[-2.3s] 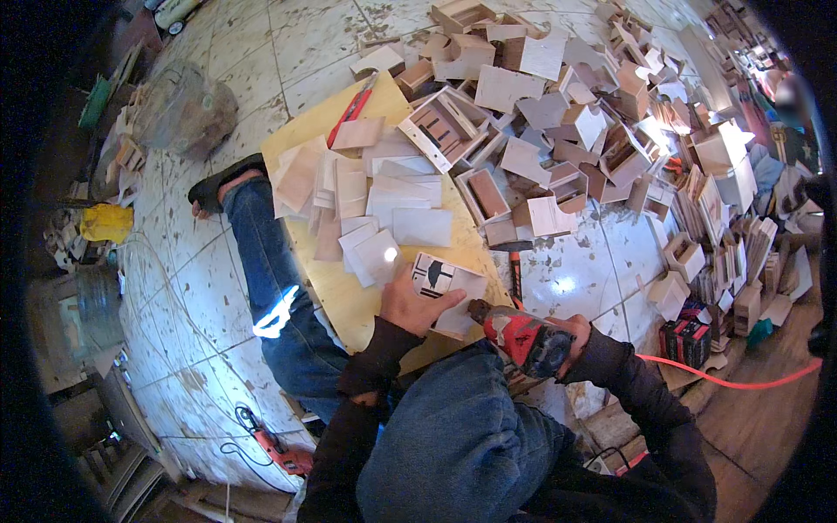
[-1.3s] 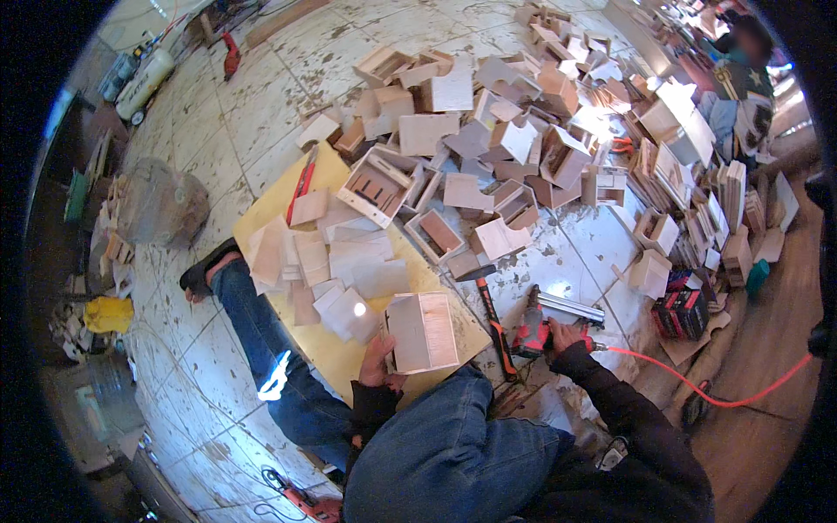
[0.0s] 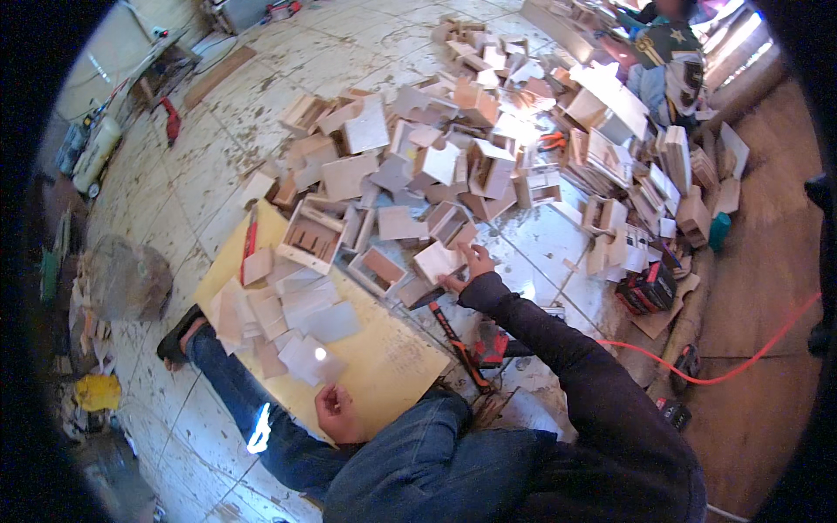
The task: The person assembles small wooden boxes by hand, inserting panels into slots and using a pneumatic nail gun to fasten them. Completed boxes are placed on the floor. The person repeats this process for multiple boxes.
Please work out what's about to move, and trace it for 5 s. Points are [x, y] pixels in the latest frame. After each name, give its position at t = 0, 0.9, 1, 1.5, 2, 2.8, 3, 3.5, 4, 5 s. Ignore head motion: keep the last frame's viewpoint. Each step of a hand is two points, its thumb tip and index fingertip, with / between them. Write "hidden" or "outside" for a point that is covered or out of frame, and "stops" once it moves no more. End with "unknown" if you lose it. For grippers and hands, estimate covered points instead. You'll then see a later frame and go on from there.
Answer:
small wooden box: [441, 261] [337, 380] [340, 381] [351, 379] [376, 379] [373, 386] [373, 385] [367, 381] stops
thin wooden panel: [314, 360] [307, 359] [307, 361] [358, 371] [404, 368] [396, 383] [395, 383] [389, 381] stops
left hand: [337, 390]/[325, 387] [319, 378]/[294, 375] [324, 376]/[297, 369] [363, 394]/[350, 380] [361, 366]/[354, 372] [381, 379]/[367, 371] [378, 379]/[368, 372] [367, 369]/[340, 353] [369, 368]/[356, 364] [366, 364]/[350, 365]
right hand: [451, 274]/[466, 250] [362, 412]/[347, 402] [371, 392]/[358, 377] [387, 380]/[385, 359] [411, 356]/[414, 357] [403, 371]/[426, 387] [402, 374]/[423, 383] [400, 363]/[415, 368] [397, 364]/[416, 367] [393, 361]/[409, 365]

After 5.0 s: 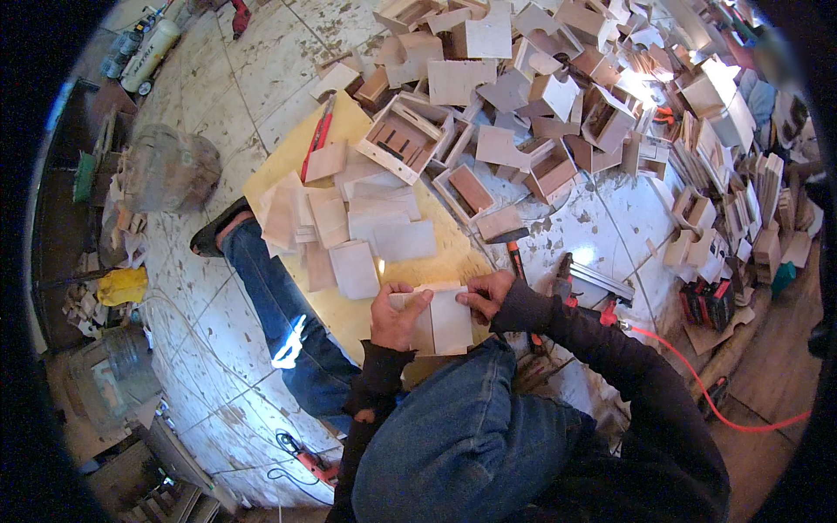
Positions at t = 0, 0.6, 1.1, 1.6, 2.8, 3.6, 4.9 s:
red pneumatic nail gun: [573, 292] [573, 292] [573, 292] [578, 299] [526, 339] [571, 304] [570, 293]
small wooden box: [430, 319] [428, 319] [422, 313] [420, 312] [446, 298] [436, 306] [669, 217]
left hand: [429, 295]/[410, 292] [436, 350]/[409, 314] [433, 345]/[411, 313] [424, 322]/[395, 297] [452, 302]/[417, 270] [439, 314]/[424, 284] [420, 303]/[406, 286]
right hand: [460, 299]/[475, 306] [459, 342]/[467, 340] [455, 333]/[470, 336] [548, 306]/[555, 288] [552, 374]/[531, 328] [576, 325]/[578, 291] [474, 228]/[483, 206]

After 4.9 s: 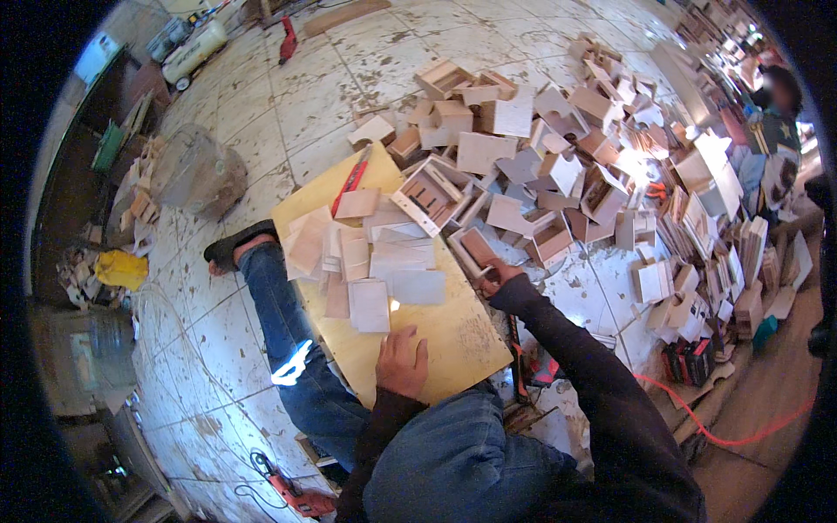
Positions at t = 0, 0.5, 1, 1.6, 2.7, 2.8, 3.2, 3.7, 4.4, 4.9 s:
small wooden box: [473, 251] [469, 346] [426, 342] [443, 366] [435, 366] [435, 364] [433, 359] stops
thin wooden panel: [416, 286] [397, 281] [428, 308] [464, 360] [454, 367] [453, 365] [453, 361] stops
left hand: [423, 342]/[413, 326] [387, 285]/[382, 278] [396, 321]/[386, 314] [427, 350]/[420, 348] [438, 351]/[422, 343] [438, 350]/[422, 343] [435, 339]/[403, 337] [439, 337]/[402, 333] [434, 328]/[402, 324] [438, 384]/[414, 348]
right hand: [477, 283]/[487, 265] [491, 351]/[479, 319] [447, 307]/[450, 308] [476, 357]/[483, 363] [464, 373]/[468, 375] [464, 377]/[465, 374] [464, 343]/[468, 351] [464, 343]/[467, 353] [460, 337]/[467, 347] [458, 374]/[464, 378]

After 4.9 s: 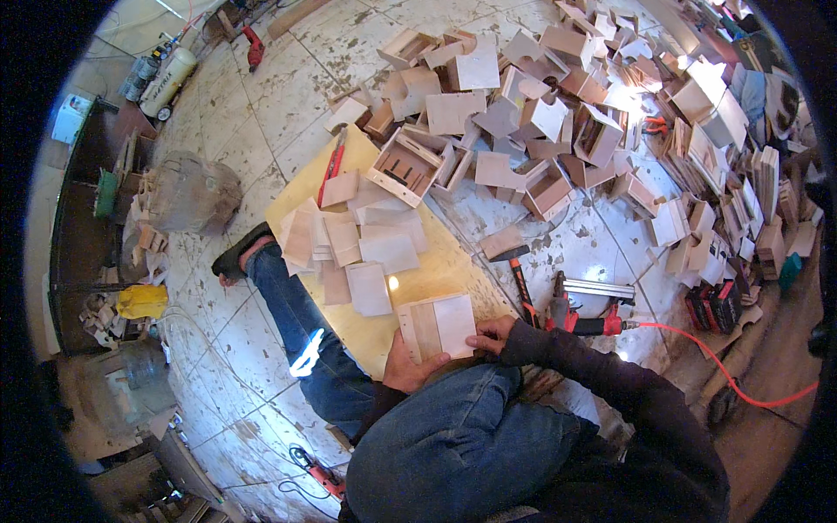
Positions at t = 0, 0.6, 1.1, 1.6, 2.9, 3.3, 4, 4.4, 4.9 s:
red pneumatic nail gun: [570, 311] [570, 311] [570, 311] [568, 315] [521, 349] [574, 314] stops
small wooden box: [437, 329] [434, 327] [436, 326] [441, 316] [439, 310] [439, 314] [485, 307] [675, 220] [699, 198]
thin wooden panel: [455, 327] [455, 328] [454, 328] [460, 319] [459, 318] [460, 318] [487, 309] hidden hidden
left hand: [447, 356]/[420, 322] [438, 312]/[405, 290] [437, 314]/[408, 297] [457, 317]/[407, 286] [455, 313]/[416, 272] [447, 312]/[417, 274] [456, 312]/[449, 281] [403, 304]/[396, 304] [394, 304]/[366, 302]
right hand: [468, 343]/[477, 347] [465, 312]/[476, 322] [475, 317]/[481, 315] [585, 334]/[585, 303] [549, 380]/[527, 332] [582, 338]/[585, 299] [536, 319]/[540, 296] [656, 242]/[664, 240] [628, 207]/[638, 202]

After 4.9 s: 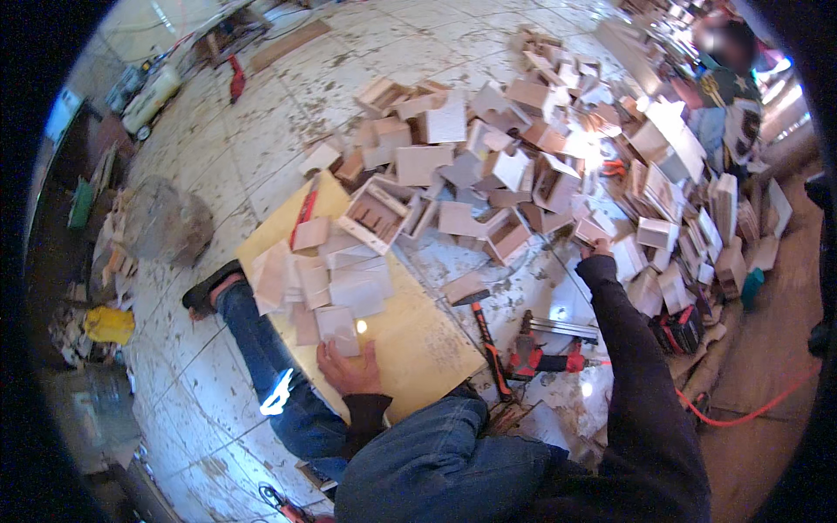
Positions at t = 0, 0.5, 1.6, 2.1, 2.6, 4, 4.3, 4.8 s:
small wooden box with black print: [591, 233] [417, 334] [410, 372] [409, 372] [404, 371] [394, 365] [393, 366] [389, 361]
thin wooden panel: [337, 331] [317, 340] [430, 368] [429, 369] [422, 368] [412, 365] [410, 364] [406, 358]
left hand: [362, 345]/[335, 344] [307, 363]/[317, 358] [395, 360]/[392, 360] [395, 360]/[389, 357] [413, 370]/[391, 350] [390, 344]/[371, 325] [405, 393]/[374, 356] [401, 386]/[375, 352]
right hand: [585, 248]/[595, 243] [399, 373]/[403, 360] [443, 368]/[450, 376] [439, 369]/[449, 373] [430, 377]/[449, 373] [421, 357]/[432, 356] [427, 381]/[432, 383] [419, 374]/[431, 374]

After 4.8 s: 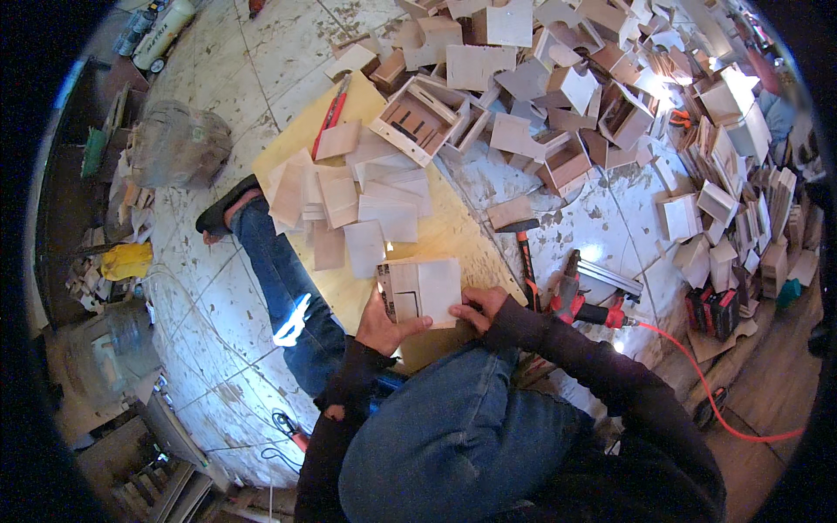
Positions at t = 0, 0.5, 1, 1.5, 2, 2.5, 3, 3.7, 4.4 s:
red pneumatic nail gun: [575, 297] [574, 296] [582, 298] [527, 328] [552, 318] [574, 294] [580, 289] stops
small wooden box with black print: [420, 293] [433, 278] [455, 269] [461, 264] [462, 264] [430, 252] [397, 219] [523, 255] [677, 242]
thin wooden panel: [439, 292] [455, 284] [467, 281] [468, 280] [468, 280] [416, 256] hidden hidden hidden
left hand: [431, 323]/[404, 279] [451, 281]/[411, 258] [465, 275]/[426, 246] [467, 273]/[430, 242] [465, 274]/[429, 238] [399, 258]/[410, 245] [361, 246]/[392, 220] [533, 302]/[536, 254] [502, 276]/[495, 238]
right hand: [452, 310]/[464, 310] [589, 306]/[595, 282] [586, 328]/[595, 296] [541, 372]/[533, 315] [551, 341]/[561, 295] [583, 311]/[590, 285] [556, 312]/[558, 293] [561, 292]/[571, 265] [683, 255]/[667, 249]

